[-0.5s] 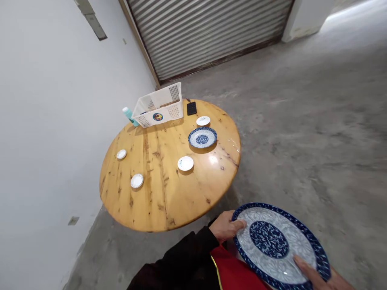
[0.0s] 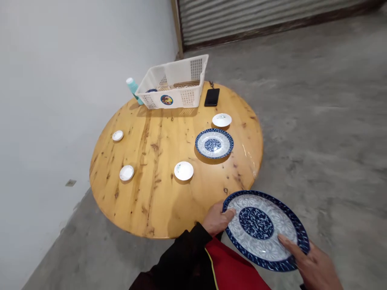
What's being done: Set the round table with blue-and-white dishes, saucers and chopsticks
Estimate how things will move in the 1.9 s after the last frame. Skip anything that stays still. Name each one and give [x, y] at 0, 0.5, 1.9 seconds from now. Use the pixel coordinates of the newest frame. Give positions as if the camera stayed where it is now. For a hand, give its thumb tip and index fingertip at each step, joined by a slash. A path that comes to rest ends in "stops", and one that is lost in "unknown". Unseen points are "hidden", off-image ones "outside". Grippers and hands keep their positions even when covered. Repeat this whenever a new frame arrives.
blue-and-white patterned plate: [258, 224] [236, 160] [216, 148]
left hand: [238, 210]/[238, 211] [214, 155]/[217, 161] [200, 153]/[195, 150]
right hand: [279, 239]/[275, 233] [252, 158]/[255, 167] [227, 140]/[229, 143]

